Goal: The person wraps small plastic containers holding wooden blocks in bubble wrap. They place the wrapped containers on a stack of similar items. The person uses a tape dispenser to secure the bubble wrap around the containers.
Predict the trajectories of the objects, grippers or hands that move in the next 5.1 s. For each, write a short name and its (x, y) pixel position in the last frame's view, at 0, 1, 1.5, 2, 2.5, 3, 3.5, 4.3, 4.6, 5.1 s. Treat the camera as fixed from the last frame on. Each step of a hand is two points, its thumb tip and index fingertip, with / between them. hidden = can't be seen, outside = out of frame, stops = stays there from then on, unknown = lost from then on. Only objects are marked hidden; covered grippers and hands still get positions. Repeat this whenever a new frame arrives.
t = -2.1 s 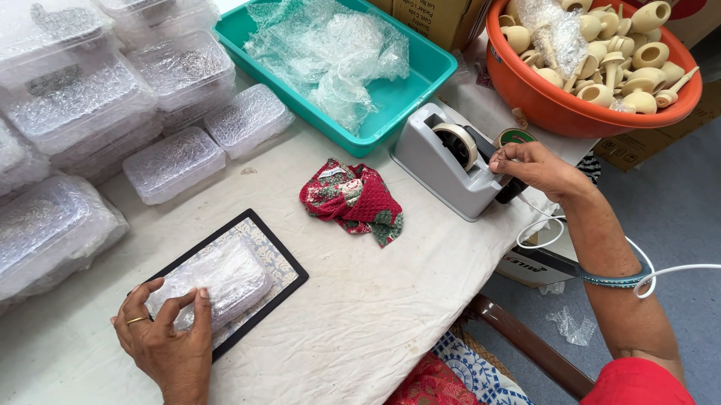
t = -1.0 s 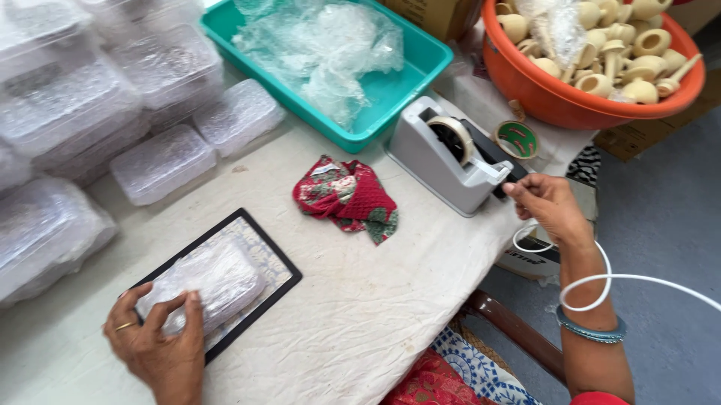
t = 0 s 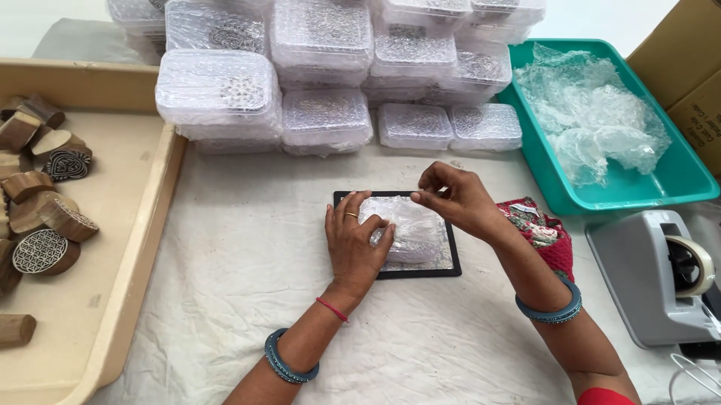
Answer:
strip of clear tape: (406, 199) (388, 198) (401, 192) (381, 201) (378, 194) (391, 204) (388, 202) hidden hidden hidden
left hand: (393, 227)/(384, 231) (392, 228)/(386, 232) (391, 229)/(388, 223) (392, 230)/(388, 221) (391, 229)/(389, 217) (393, 230)/(390, 216) (393, 229)/(391, 215) (392, 230)/(388, 222) stops
right hand: (411, 197)/(422, 197) (393, 211)/(384, 172) (409, 190)/(408, 169) (382, 196)/(381, 196) (386, 190)/(372, 174) (406, 215)/(389, 193) (403, 206)/(384, 193) (399, 227)/(388, 205) stops

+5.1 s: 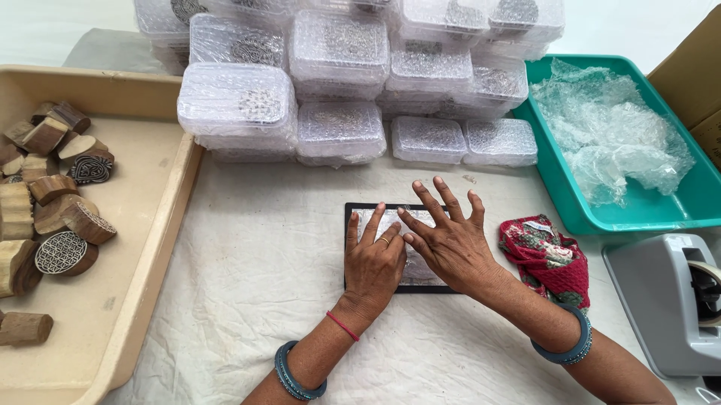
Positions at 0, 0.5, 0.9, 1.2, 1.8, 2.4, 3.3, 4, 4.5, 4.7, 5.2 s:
left hand: (404, 242)/(400, 239) (401, 243)/(398, 240) (400, 244)/(400, 241) (400, 244)/(399, 241) (399, 241)/(400, 237) (393, 247)/(401, 223) (400, 243)/(397, 225) (388, 256)/(386, 228) (399, 260)/(398, 239) (400, 265)/(400, 244) (396, 267)/(397, 247)
right hand: (409, 238)/(402, 213) (410, 240)/(405, 218) (440, 236)/(438, 221) (422, 216)/(431, 217) (411, 216)/(419, 218) (419, 221)/(426, 225) (430, 227)/(443, 210) (416, 258)/(401, 241) (467, 252)/(462, 243) (604, 292)/(605, 279) outside

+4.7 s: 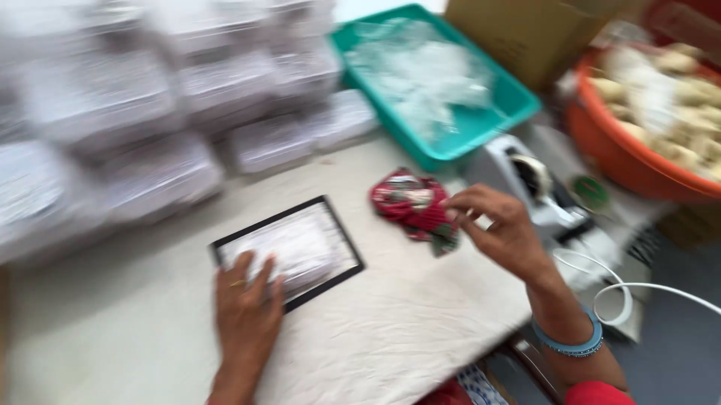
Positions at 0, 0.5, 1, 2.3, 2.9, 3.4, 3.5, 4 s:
small bubble-wrapped plastic container: (286, 254) (284, 251) (285, 254) (287, 252) (288, 243) (273, 264) (273, 264) (280, 257)
strip of clear tape: hidden hidden (563, 199) (582, 227) (524, 202) (258, 257) (261, 254) (262, 252)
left hand: (279, 279)/(270, 257) (281, 280)/(274, 259) (282, 280)/(275, 261) (277, 284)/(272, 265) (283, 268)/(275, 247) (273, 284)/(264, 264) (276, 283)/(265, 264) (278, 279)/(263, 273)
right hand: (448, 221)/(445, 209) (586, 208)/(583, 208) (572, 207)/(569, 210) (590, 232)/(584, 238) (534, 201)/(532, 203) (256, 254)/(275, 249) (261, 249)/(278, 247) (264, 250)/(280, 241)

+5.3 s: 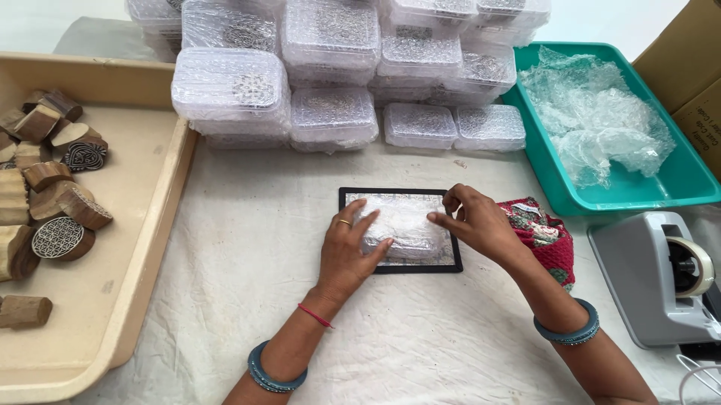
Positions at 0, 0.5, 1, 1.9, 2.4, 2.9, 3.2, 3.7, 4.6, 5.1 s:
small bubble-wrapped plastic container: (401, 227) (400, 216) (397, 232) (396, 193) (353, 101) (344, 98) (339, 98) (335, 98) stops
bubble-wrapped container with floral block: (230, 84) (230, 84) (230, 84) (230, 84) (230, 84) (230, 84) (230, 84) (232, 112) (230, 77) (231, 71)
left hand: (393, 241)/(379, 214) (349, 211)/(343, 191) (365, 227)/(357, 208) (338, 201)/(330, 183) (306, 68)/(319, 44) (306, 41)/(321, 31) (313, 47)/(322, 30) (294, 103)/(270, 47) (248, 113)/(241, 56) (249, 106)/(241, 49)
right hand: (427, 220)/(450, 211) (429, 229)/(440, 196) (442, 265)/(435, 222) (416, 229)/(420, 174) (376, 134)/(386, 78) (365, 129)/(372, 76) (358, 127)/(369, 78) (354, 128)/(366, 80) (354, 124)/(364, 80) (356, 117)/(367, 84)

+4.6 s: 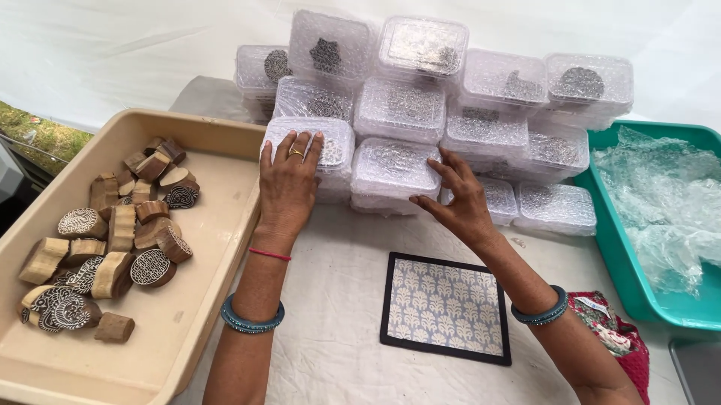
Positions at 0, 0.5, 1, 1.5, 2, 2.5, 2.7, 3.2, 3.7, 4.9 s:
left hand: (317, 179)/(320, 134) (319, 174)/(322, 128) (322, 179)/(321, 135) (327, 175)/(327, 131) (334, 181)/(328, 131) (330, 172)/(326, 142) (330, 170)/(328, 141) (327, 171)/(326, 141) (329, 170)/(322, 138) (328, 183)/(259, 154)
right hand: (412, 200)/(427, 161) (416, 195)/(430, 165) (412, 201)/(430, 168) (417, 195)/(427, 171) (413, 204)/(425, 167) (415, 191)/(421, 169) (413, 190)/(422, 171) (412, 199)/(424, 168) (392, 196)/(402, 162) (334, 171)/(335, 123)

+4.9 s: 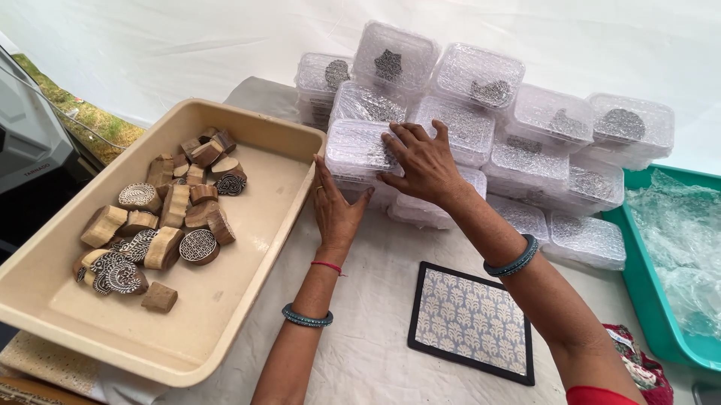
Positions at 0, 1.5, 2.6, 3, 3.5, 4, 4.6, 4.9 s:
small bubble-wrapped plastic container: (437, 194) (437, 194) (437, 194) (437, 194) (448, 187) (451, 178) stops
left hand: (373, 190)/(314, 155) (368, 174)/(324, 136) (369, 173)/(324, 133) (369, 175)/(321, 135) (396, 192)/(375, 142) (425, 222)/(440, 169) (429, 211)/(436, 166) (430, 208)/(437, 165)
right hand: (381, 179)/(387, 134) (380, 171)/(386, 139) (386, 172)/(393, 139) (415, 177)/(419, 145) (450, 222)/(452, 189) (449, 206)/(452, 180) (458, 202)/(456, 175) (460, 201)/(459, 176)

